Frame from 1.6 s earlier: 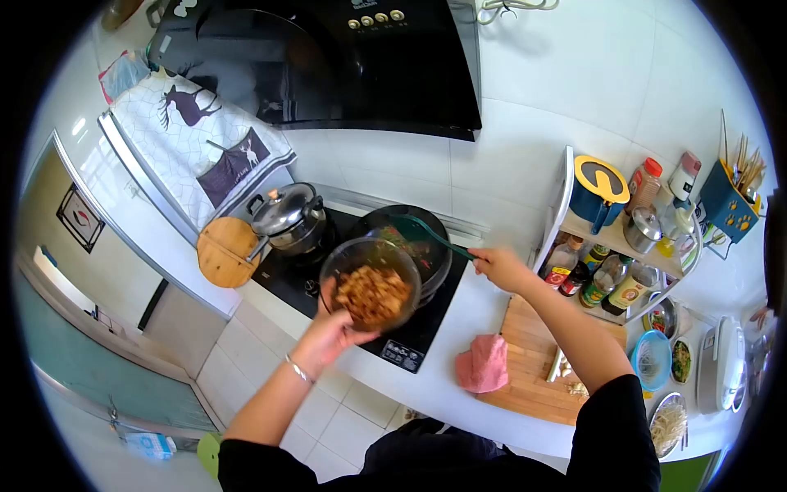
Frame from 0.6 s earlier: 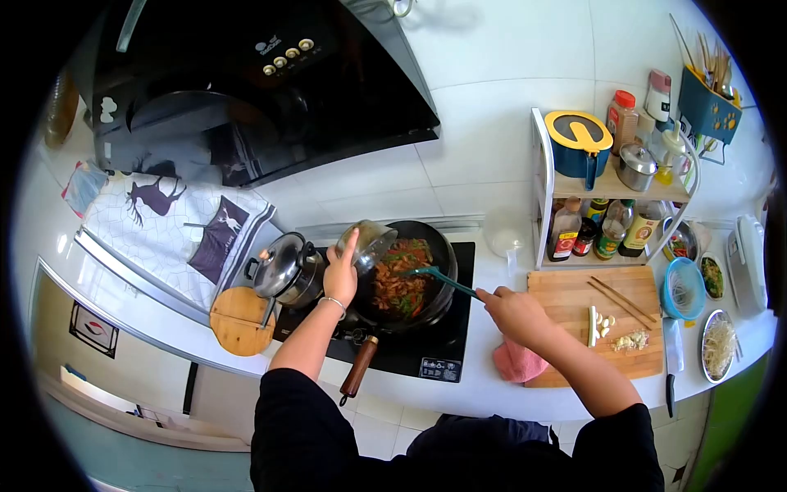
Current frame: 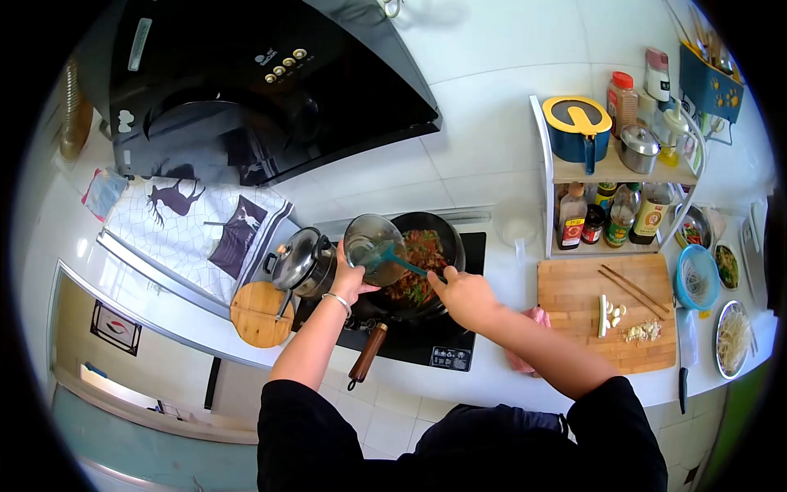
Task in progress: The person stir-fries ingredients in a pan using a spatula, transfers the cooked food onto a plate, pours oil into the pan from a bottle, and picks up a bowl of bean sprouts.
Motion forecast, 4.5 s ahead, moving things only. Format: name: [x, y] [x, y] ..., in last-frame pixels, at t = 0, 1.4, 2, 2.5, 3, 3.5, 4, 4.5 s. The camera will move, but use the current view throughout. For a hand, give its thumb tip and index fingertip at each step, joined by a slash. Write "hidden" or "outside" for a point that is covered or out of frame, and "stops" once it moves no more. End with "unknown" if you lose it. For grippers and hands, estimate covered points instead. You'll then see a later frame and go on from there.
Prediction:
clear glass bowl: [375, 250] [371, 234] [366, 237] [356, 267] [559, 303] [544, 312] [527, 322] [527, 322]
teal spatula: [398, 260] [420, 269] [420, 259] [436, 255] [418, 243] [405, 294] [402, 270] [384, 251]
left hand: [364, 271]/[346, 239] [359, 263]/[352, 222] [355, 264]/[341, 226] [344, 288]/[355, 280] [559, 331]/[556, 333] [538, 348]/[536, 357] [383, 306]/[371, 284] [370, 351]/[380, 352]
right hand: [452, 297]/[436, 273] [449, 304]/[445, 285] [444, 291]/[439, 274] [463, 271]/[461, 276] [461, 254]/[448, 243] [445, 307]/[436, 295] [431, 276]/[431, 275] [414, 266]/[406, 251]

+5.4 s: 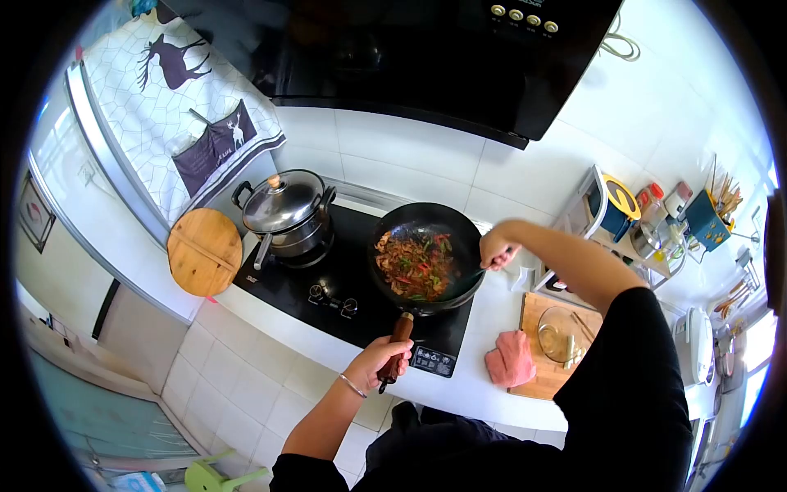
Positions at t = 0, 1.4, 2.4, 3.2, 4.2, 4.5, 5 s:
teal spatula: [469, 279] [444, 238] [467, 258] [466, 267] [478, 253] [422, 217] [464, 224]
black wok with wooden handle: [427, 257] [427, 258] [430, 248] [428, 256] [428, 257] [428, 257] [428, 232]
left hand: [411, 343]/[405, 346] [409, 344]/[408, 345] [422, 318]/[412, 324] [432, 345]/[423, 348] [430, 342]/[423, 349] [428, 344]/[421, 349] [435, 298]/[426, 308]
right hand: [482, 273]/[492, 270] [450, 225]/[440, 227] [510, 284]/[504, 273] [482, 261]/[489, 263] [500, 239]/[505, 242] [454, 215]/[451, 212] [517, 249]/[506, 232]

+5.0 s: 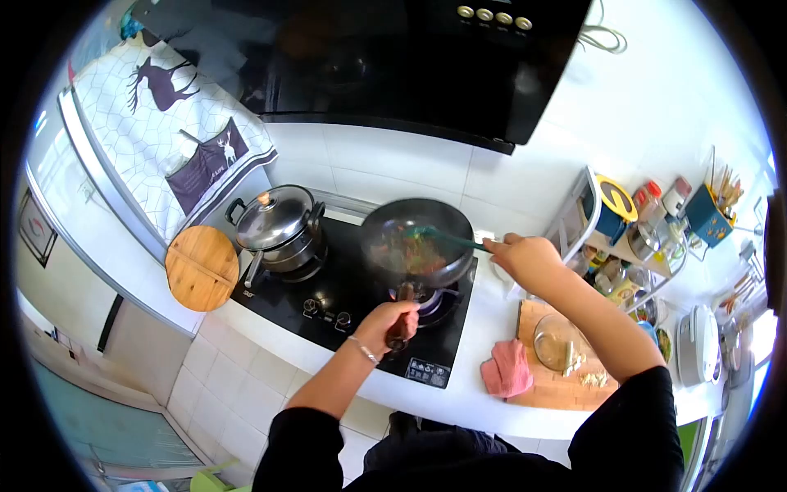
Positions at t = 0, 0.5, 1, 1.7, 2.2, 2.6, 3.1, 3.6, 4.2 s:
teal spatula: [445, 237] [482, 256] [424, 271] [477, 274] [425, 260] [434, 308] [425, 271] [469, 251] [429, 266]
black wok with wooden handle: [417, 244] [420, 258] [421, 263] [415, 259] [413, 267] stops
left hand: [418, 313]/[409, 324] [431, 353]/[426, 360] [431, 356]/[425, 357] [436, 359]/[431, 362] [427, 357]/[420, 360] [427, 357]/[421, 362] [423, 358]/[420, 362] [436, 368]/[430, 370] [426, 363]/[419, 365]
right hand: [501, 261]/[490, 244] [529, 284]/[524, 269] [463, 300]/[451, 280] [537, 305]/[523, 288] [446, 279]/[442, 270] [481, 309]/[473, 308] [457, 288]/[455, 283] [511, 270]/[507, 265] [455, 276]/[448, 266]

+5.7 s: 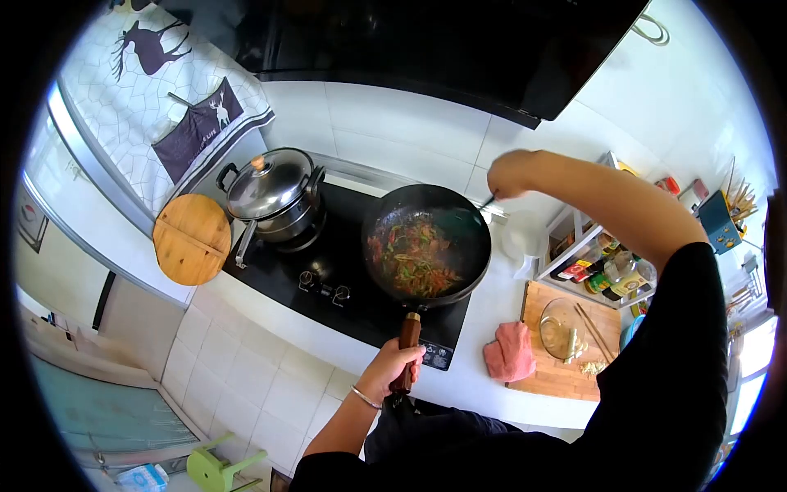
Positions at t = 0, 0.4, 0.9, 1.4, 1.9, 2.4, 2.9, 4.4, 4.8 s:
teal spatula: [472, 213] [452, 255] [433, 235] [432, 259] [424, 198] [455, 276] [424, 245] [434, 244] [464, 294]
left hand: [425, 348]/[418, 352] [427, 347]/[420, 353] [426, 347]/[419, 355] [426, 348]/[418, 356] [417, 350]/[407, 352] [407, 341]/[408, 349] [415, 362]/[410, 354] [414, 351]/[408, 355] [319, 408]/[330, 413]
right hand: [500, 197]/[507, 191] [485, 246]/[495, 254] [466, 245]/[470, 242] [444, 259]/[453, 267] [458, 203]/[459, 198] [512, 276]/[505, 274] [457, 269]/[451, 259] [476, 272]/[475, 266] [522, 267]/[528, 269]

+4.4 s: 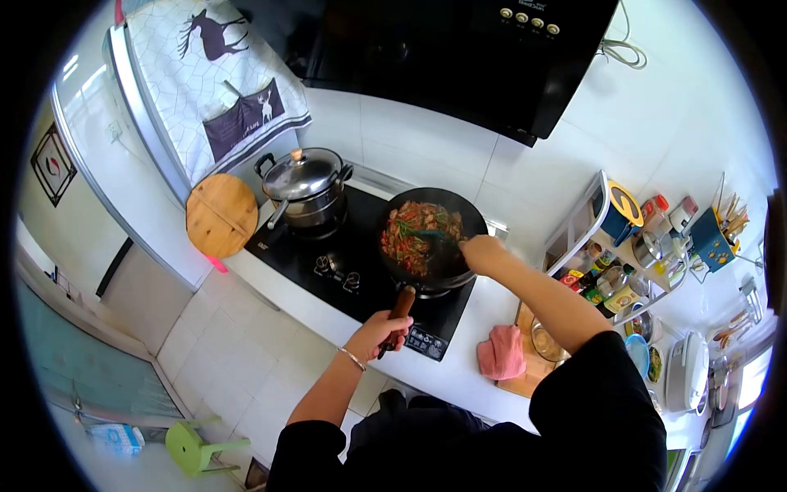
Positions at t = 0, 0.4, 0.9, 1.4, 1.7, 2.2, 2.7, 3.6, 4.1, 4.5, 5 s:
teal spatula: [438, 235] [440, 292] stops
black wok with wooden handle: [432, 239] [417, 251] stops
white paper tissue: hidden hidden hidden hidden [223, 450] [96, 428] hidden hidden hidden hidden hidden
left hand: [411, 319]/[405, 324] [316, 370]/[324, 379] [176, 456]/[180, 455] unknown
right hand: [472, 262]/[472, 259] [510, 253]/[515, 254] [222, 426]/[218, 418] unknown

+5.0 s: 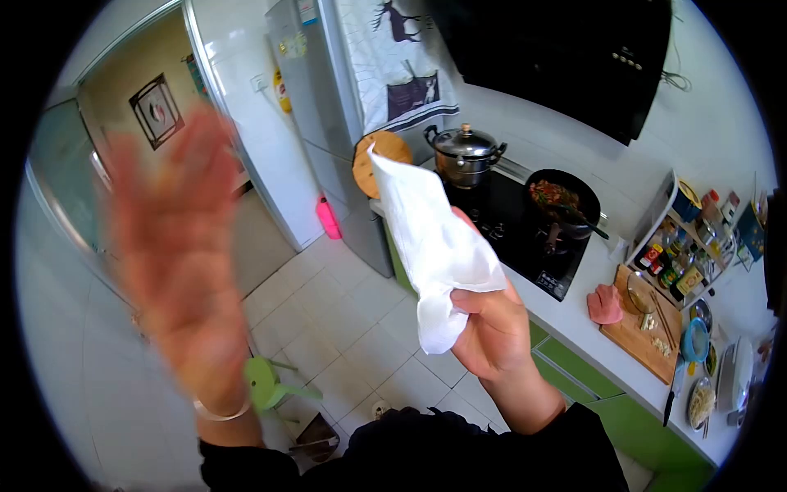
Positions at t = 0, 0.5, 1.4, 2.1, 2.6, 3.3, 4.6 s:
teal spatula: [583, 221] [583, 221] [579, 189] [582, 214] [582, 213] [575, 219] [594, 223]
white paper tissue: [433, 246] [445, 345] hidden hidden hidden hidden hidden
left hand: [241, 319]/[155, 132] [441, 330]/[447, 314] [556, 271]/[556, 270] [558, 261]/[553, 258] [553, 260]/[548, 253] stops
right hand: [466, 298]/[452, 216] [509, 332]/[510, 311] [591, 200]/[592, 202] [602, 234]/[600, 231] [591, 218]/[592, 222] [592, 218]/[595, 222] [601, 211]/[608, 209]

